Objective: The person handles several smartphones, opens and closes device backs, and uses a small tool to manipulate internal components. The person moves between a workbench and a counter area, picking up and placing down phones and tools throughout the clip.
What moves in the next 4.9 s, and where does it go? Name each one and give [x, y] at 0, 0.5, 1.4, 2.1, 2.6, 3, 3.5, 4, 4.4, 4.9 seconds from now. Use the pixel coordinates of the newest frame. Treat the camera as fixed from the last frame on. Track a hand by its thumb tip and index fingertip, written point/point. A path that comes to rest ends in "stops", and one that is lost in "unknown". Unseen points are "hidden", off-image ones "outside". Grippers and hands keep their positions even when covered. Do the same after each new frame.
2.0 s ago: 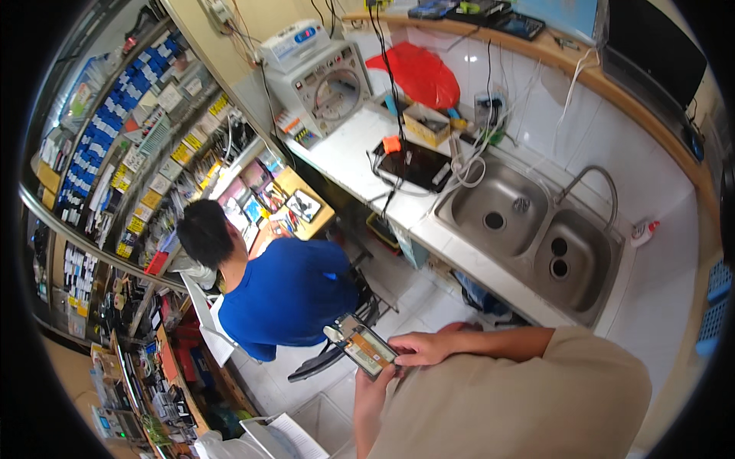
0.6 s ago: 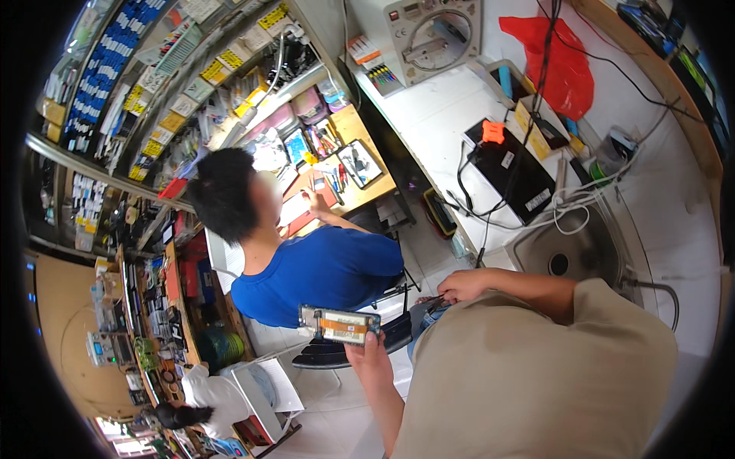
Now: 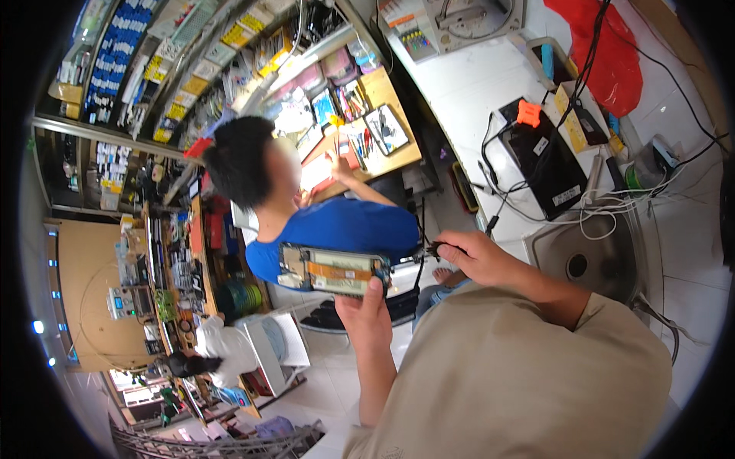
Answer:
black smartphone with back cover removed: [333, 271] [351, 266] [344, 272] [346, 289] [352, 289] [351, 292] [354, 297] [365, 273] [367, 276] [360, 296]
black charging cable: [443, 247] [435, 259] [442, 277] [436, 328] [424, 349] [424, 375] [388, 367] [414, 325] [414, 328] [397, 368]
left hand: [372, 280]/[353, 263] [383, 276]/[374, 258] [386, 279]/[370, 263] [390, 296]/[376, 278] [368, 305]/[375, 297] [375, 307]/[380, 294] [394, 302]/[383, 290] [415, 282]/[396, 265] [415, 281]/[398, 263] [413, 300]/[402, 285]
right hand: [440, 251]/[439, 253] [417, 276]/[420, 273] [420, 286]/[425, 283] [423, 303]/[423, 299] [415, 307]/[411, 303] [413, 310]/[421, 319] [422, 309]/[438, 312] [439, 270]/[449, 283] [437, 271]/[444, 286] [425, 302]/[441, 306]

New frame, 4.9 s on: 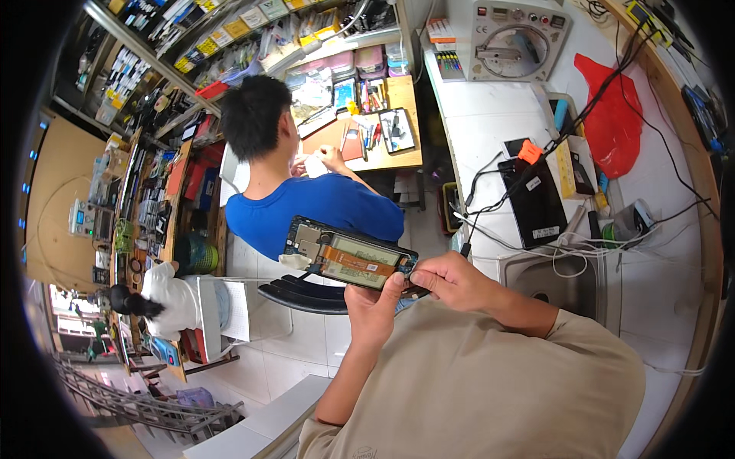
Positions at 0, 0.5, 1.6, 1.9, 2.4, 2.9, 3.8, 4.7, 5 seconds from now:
black smartphone with back cover removed: [349, 257] [353, 257] [355, 250] [359, 248] [367, 253] [369, 255] [364, 245] [348, 247] [350, 243]
black charging cable: [418, 289] [419, 285] [431, 295] [428, 298] [435, 295] [435, 292] [419, 265] [407, 271] [411, 266]
left hand: [400, 272]/[391, 257] [400, 277]/[387, 263] [397, 277]/[382, 258] [401, 279]/[388, 260] [368, 271]/[352, 244] [342, 258]/[336, 236] [376, 278]/[366, 253] [382, 281]/[367, 264] [386, 279]/[371, 261]
right hand: [410, 277]/[421, 289] [410, 303]/[396, 286] [411, 267]/[405, 273] [406, 274]/[412, 276] [416, 273]/[412, 272] [419, 279]/[422, 274] [409, 269]/[401, 264] [396, 280]/[390, 270] [400, 279]/[393, 268]

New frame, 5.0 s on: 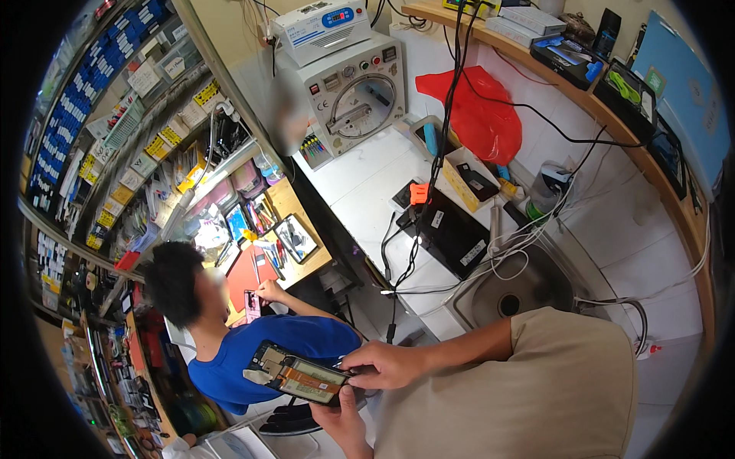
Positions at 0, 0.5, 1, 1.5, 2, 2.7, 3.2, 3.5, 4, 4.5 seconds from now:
black smartphone with back cover removed: [299, 375] [298, 377] [299, 382] [301, 376] [311, 355] [311, 353] [299, 365] [300, 369] [299, 369] [310, 379]
black charging cable: [358, 369] [359, 373] [358, 376] [362, 373] [387, 384] [384, 378] [359, 369] [359, 370] [358, 371] [374, 370]
left hand: [346, 387]/[327, 377] [346, 388]/[326, 380] [346, 391]/[326, 382] [349, 387]/[329, 378] [332, 389]/[337, 381] [335, 385]/[339, 377] [326, 391]/[325, 379] [342, 385]/[324, 375] [337, 386]/[309, 376] [348, 396]/[297, 374]
right hand: [355, 384]/[345, 378] [354, 387]/[345, 381] [354, 390]/[342, 383] [356, 384]/[349, 381] [360, 371]/[352, 370] [365, 370]/[357, 367] [351, 381]/[343, 374] [354, 381]/[342, 374] [352, 381]/[341, 371] [361, 379]/[352, 370]

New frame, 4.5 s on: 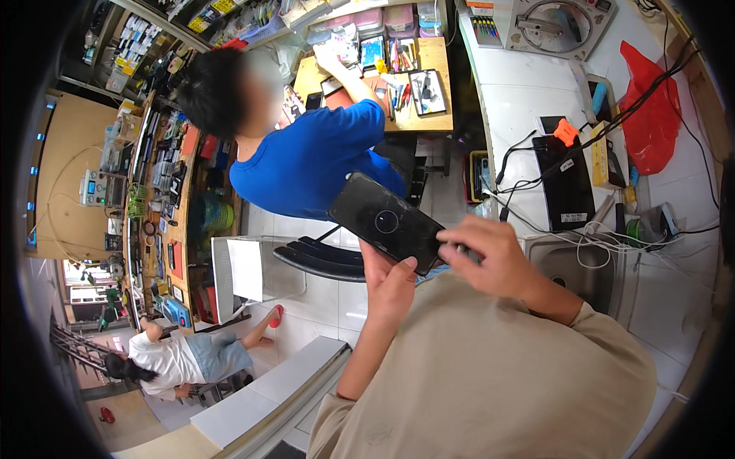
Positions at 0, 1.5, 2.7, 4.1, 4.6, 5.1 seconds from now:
black smartphone with back cover removed: [387, 223] [407, 195] [415, 203] [409, 210] [409, 207] [401, 209]
black charging cable: [465, 251] [464, 266] [472, 276] [464, 274] [466, 271] [456, 271]
left hand: [414, 263]/[375, 211] [438, 259]/[408, 213] [436, 255]/[433, 229] [435, 262]/[427, 239] [435, 260]/[428, 236] [423, 258]/[408, 229]
right hand: [445, 252]/[445, 238] [446, 239]/[437, 231] [470, 245]/[442, 231] [456, 241]/[439, 237] [455, 240]/[438, 233] [444, 241]/[431, 233]

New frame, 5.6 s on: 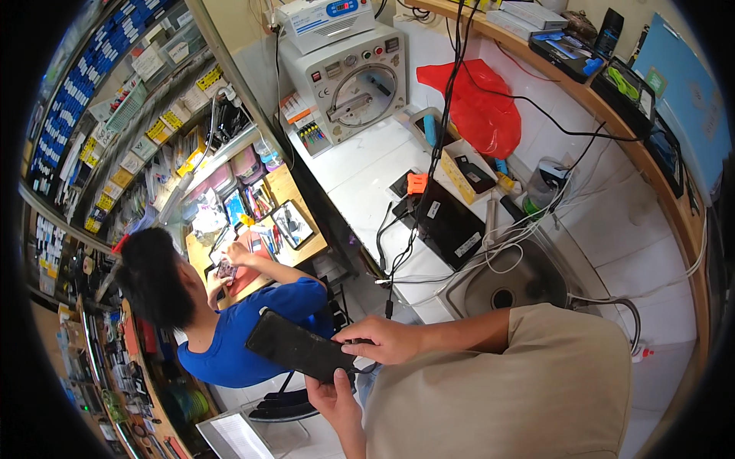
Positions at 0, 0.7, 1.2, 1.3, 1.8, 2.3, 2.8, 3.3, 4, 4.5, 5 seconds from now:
black smartphone with back cover removed: [301, 347] [307, 339] [308, 334] [308, 334] [303, 335] [299, 346] [297, 355] [301, 346] [301, 346] [300, 344] [266, 366]
black charging cable: [370, 366] [400, 353] [414, 351] [413, 352] [399, 354] [385, 360] [361, 366] [402, 362] [413, 356] [408, 360] [353, 356]
left hand: [339, 370]/[320, 355] [338, 370]/[326, 353] [303, 385]/[328, 357] [303, 385]/[327, 357] [299, 386]/[324, 361] [340, 369]/[329, 355] [340, 369]/[326, 357] [350, 371]/[336, 357] [355, 376]/[341, 360] [349, 375]/[336, 359] [315, 377]/[301, 367]
right hand: [345, 351]/[330, 345] [356, 354]/[341, 346] [355, 349]/[340, 343] [353, 348]/[339, 344] [351, 351]/[331, 342] [351, 358]/[330, 344] [347, 358]/[326, 344] [359, 360]/[340, 348] [362, 364]/[346, 353] [362, 363]/[340, 348] [342, 381]/[343, 371]

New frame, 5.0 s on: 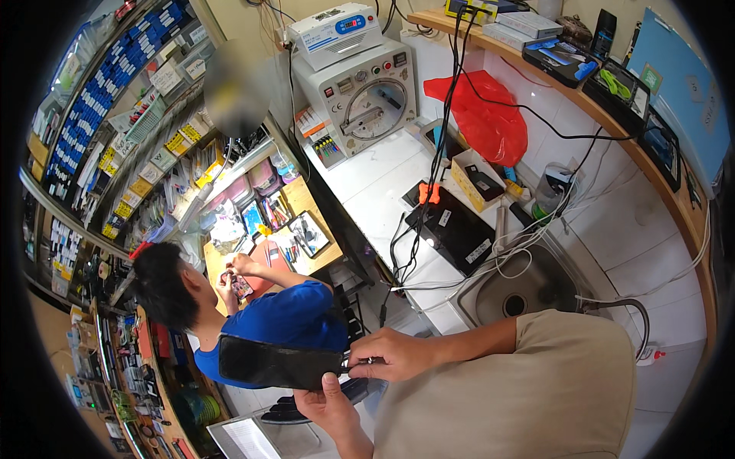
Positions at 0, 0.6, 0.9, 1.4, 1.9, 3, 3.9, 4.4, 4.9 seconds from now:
black smartphone with back cover removed: [281, 364] [251, 379] [276, 370] [283, 364] [347, 377] [322, 430] outside outside [176, 418]
black charging cable: [366, 361] [389, 344] [375, 356] [379, 361] [398, 285] [398, 285] [398, 285] hidden hidden
left hand: [328, 375]/[315, 365] [280, 392]/[278, 386] [297, 380]/[306, 374] [308, 375]/[316, 368] [329, 385]/[364, 384] [317, 435]/[334, 441] outside outside outside
right hand: [354, 378]/[355, 369] [359, 362]/[360, 357] [345, 373]/[352, 365] [347, 372]/[351, 363] [364, 377]/[355, 369] [333, 431]/[316, 425] outside outside/[208, 458] [170, 413]/[174, 413]

